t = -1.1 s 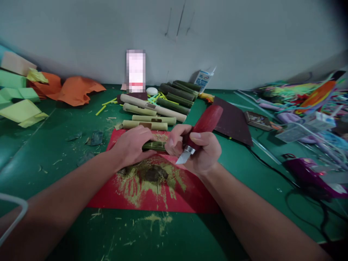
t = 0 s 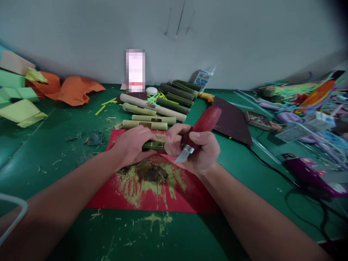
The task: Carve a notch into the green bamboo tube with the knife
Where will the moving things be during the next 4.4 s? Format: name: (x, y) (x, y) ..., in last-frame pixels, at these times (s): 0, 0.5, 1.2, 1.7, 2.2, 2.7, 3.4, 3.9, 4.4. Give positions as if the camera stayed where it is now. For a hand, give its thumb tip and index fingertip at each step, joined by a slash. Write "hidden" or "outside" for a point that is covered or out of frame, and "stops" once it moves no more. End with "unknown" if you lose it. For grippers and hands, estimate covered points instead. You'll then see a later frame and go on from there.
red-handled carving knife: (199, 133) (199, 134) (198, 132) (196, 131) (188, 130) (192, 132) (196, 127) (196, 126) (189, 132)
right hand: (190, 134)/(174, 141) (191, 132)/(174, 141) (188, 130)/(174, 142) (185, 125)/(170, 137) (164, 130)/(169, 128) (171, 126)/(171, 135) (181, 113)/(175, 129) (174, 120)/(175, 127) (165, 126)/(167, 130)

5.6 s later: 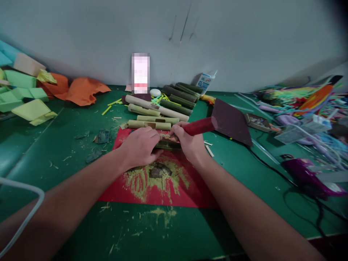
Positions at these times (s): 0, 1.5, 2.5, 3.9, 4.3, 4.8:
red-handled carving knife: (193, 128) (189, 130) (189, 128) (185, 125) stops

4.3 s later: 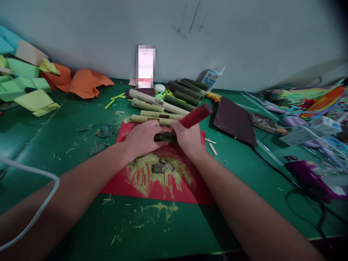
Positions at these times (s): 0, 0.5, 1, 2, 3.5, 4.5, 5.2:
red-handled carving knife: (190, 120) (188, 121) (193, 122) (190, 121) (191, 120) (196, 122) (169, 139)
left hand: (166, 141)/(163, 135) (167, 141)/(163, 135) (167, 141)/(160, 136) (168, 141)/(159, 135) (167, 139)/(159, 137) (166, 141)/(160, 136) (180, 148)/(178, 128)
right hand: (174, 124)/(179, 130) (172, 124)/(177, 130) (176, 123)/(179, 130) (173, 122)/(178, 130) (172, 124)/(177, 131) (175, 120)/(175, 127) (168, 137)/(167, 123)

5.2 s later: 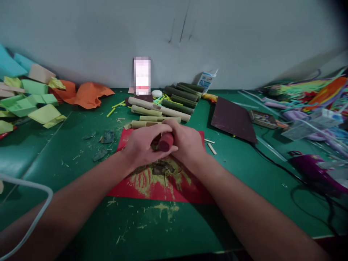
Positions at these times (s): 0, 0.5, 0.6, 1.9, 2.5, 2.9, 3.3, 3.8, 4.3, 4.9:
red-handled carving knife: (166, 141) (148, 134) (143, 132) (143, 140) (146, 136) (146, 130) (149, 131) (149, 130) (153, 132) (149, 130)
right hand: (166, 139)/(164, 126) (170, 148)/(174, 146) (168, 147)/(172, 146) (159, 151)/(166, 149) stops

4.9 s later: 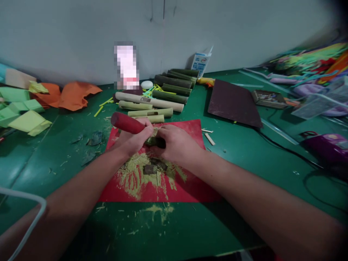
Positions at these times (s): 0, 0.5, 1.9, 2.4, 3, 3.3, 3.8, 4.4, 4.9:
red-handled carving knife: (134, 126) (131, 127) (132, 126) (133, 126) (131, 125) (135, 129) (137, 132) (115, 112) (108, 116)
green bamboo tube: (152, 141) (151, 140) (151, 140) (151, 142) (150, 142) (151, 144) (153, 144) (145, 138) (145, 140)
left hand: (151, 128)/(148, 136) (151, 126)/(149, 134) (151, 128)/(148, 135) (152, 127)/(148, 136) (150, 127)/(147, 136) (153, 127)/(148, 137) (155, 129)/(148, 138) (138, 102)/(138, 122) (116, 103)/(115, 112)
right hand: (152, 148)/(157, 144) (156, 146)/(160, 146) (159, 143)/(155, 143) (165, 147)/(157, 143) (161, 149)/(159, 146) (153, 149)/(156, 145) (152, 146)/(153, 141) (154, 145)/(158, 140) (155, 147)/(158, 141)

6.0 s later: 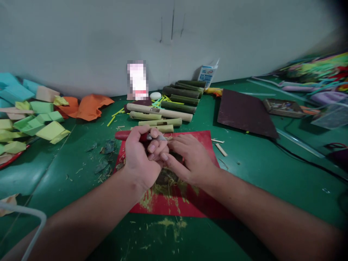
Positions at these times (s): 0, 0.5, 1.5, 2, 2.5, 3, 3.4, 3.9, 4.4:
red-handled carving knife: (139, 136) (138, 136) (146, 136) (150, 141) (149, 138) (136, 130) (139, 134) (148, 141) (148, 140)
green bamboo tube: (169, 156) (170, 154) (162, 152) (165, 152) (164, 151) (156, 151) (155, 153) (157, 156) (157, 156)
left hand: (152, 126)/(151, 137) (149, 126)/(150, 135) (165, 134)/(161, 146) (166, 138)/(160, 148) (166, 138)/(159, 148) (158, 123)/(158, 138) (163, 137)/(156, 137) (170, 147)/(167, 144) (169, 149)/(166, 144)
right hand: (161, 154)/(167, 160) (162, 155)/(166, 159) (164, 159)/(168, 153) (162, 158)/(167, 153) (159, 158)/(162, 151) (170, 152)/(169, 147) (173, 154)/(170, 145) (170, 155)/(168, 148) (170, 155)/(169, 148)

